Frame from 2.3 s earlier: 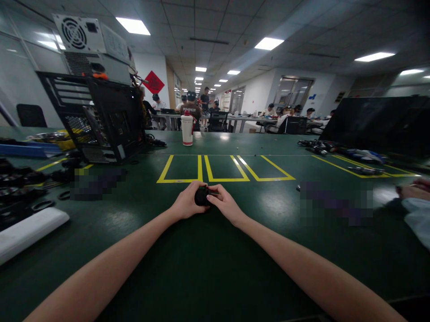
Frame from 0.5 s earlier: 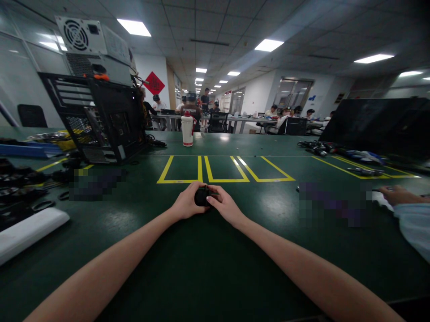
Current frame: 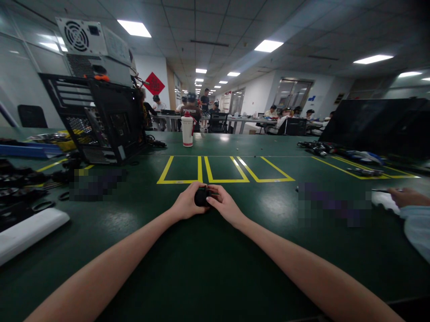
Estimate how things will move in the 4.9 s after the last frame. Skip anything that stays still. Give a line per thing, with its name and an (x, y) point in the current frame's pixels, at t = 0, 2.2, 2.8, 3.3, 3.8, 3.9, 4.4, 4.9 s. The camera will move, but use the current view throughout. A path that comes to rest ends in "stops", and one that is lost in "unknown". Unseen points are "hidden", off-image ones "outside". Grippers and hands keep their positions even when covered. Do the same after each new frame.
small black rounded device: (201, 197) hidden hidden hidden (208, 190) (208, 191) (204, 199) (203, 198)

